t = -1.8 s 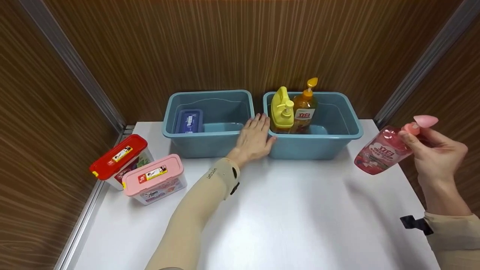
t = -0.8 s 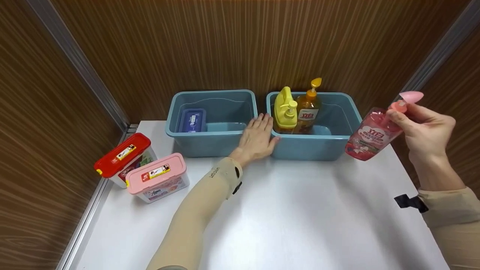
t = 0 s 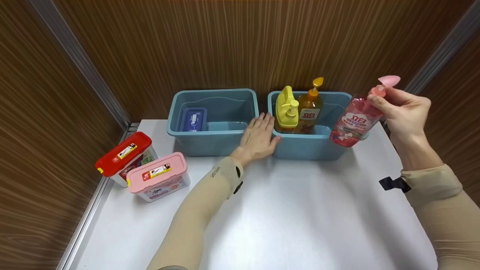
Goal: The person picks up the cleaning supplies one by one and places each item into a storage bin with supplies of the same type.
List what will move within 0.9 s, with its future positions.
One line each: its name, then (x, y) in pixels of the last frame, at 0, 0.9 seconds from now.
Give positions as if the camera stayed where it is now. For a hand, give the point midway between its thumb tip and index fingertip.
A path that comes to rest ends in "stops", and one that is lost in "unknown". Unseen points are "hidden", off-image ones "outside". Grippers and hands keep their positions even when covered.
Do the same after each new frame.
pink dish soap pump bottle: (356, 120) (344, 111)
right hand: (378, 88) (364, 79)

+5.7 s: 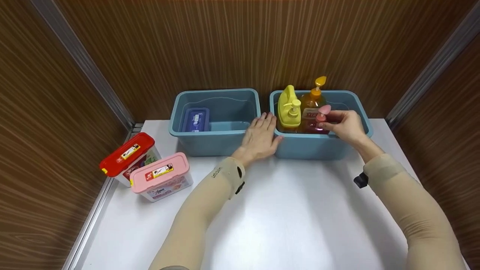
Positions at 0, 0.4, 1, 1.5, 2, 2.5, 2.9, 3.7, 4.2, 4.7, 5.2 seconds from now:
left hand: (282, 124) (282, 124) (284, 126) (279, 129) (262, 133) (246, 138) (224, 143) (195, 154) (183, 166) (172, 170) (166, 180)
right hand: (324, 117) (328, 118) (330, 120) (322, 122) (308, 130) (296, 131) (281, 133) (265, 136) (262, 137) stops

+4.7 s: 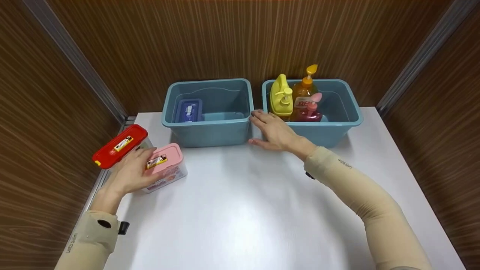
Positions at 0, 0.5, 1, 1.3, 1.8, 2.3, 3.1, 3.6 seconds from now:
detergent box with pink lid: (158, 168) (158, 168) (159, 168) (162, 168) (168, 167) (169, 165) (173, 165) (174, 156)
left hand: (166, 161) (160, 170) (157, 169) (161, 168) (168, 166) (170, 164) (174, 162) (174, 154)

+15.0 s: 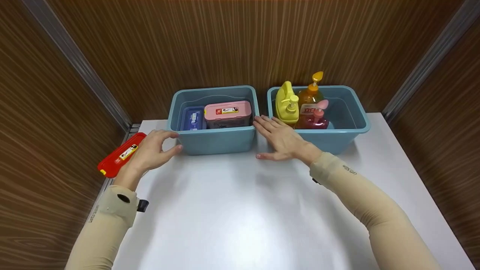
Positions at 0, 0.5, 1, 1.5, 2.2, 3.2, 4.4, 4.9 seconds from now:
detergent box with red lid: (126, 158) (126, 158) (126, 158) (131, 159) (132, 160) (134, 160) (140, 162) (140, 162)
left hand: (185, 140) (171, 147) (155, 151) (142, 152) (134, 158) (134, 158) (142, 161) (143, 160)

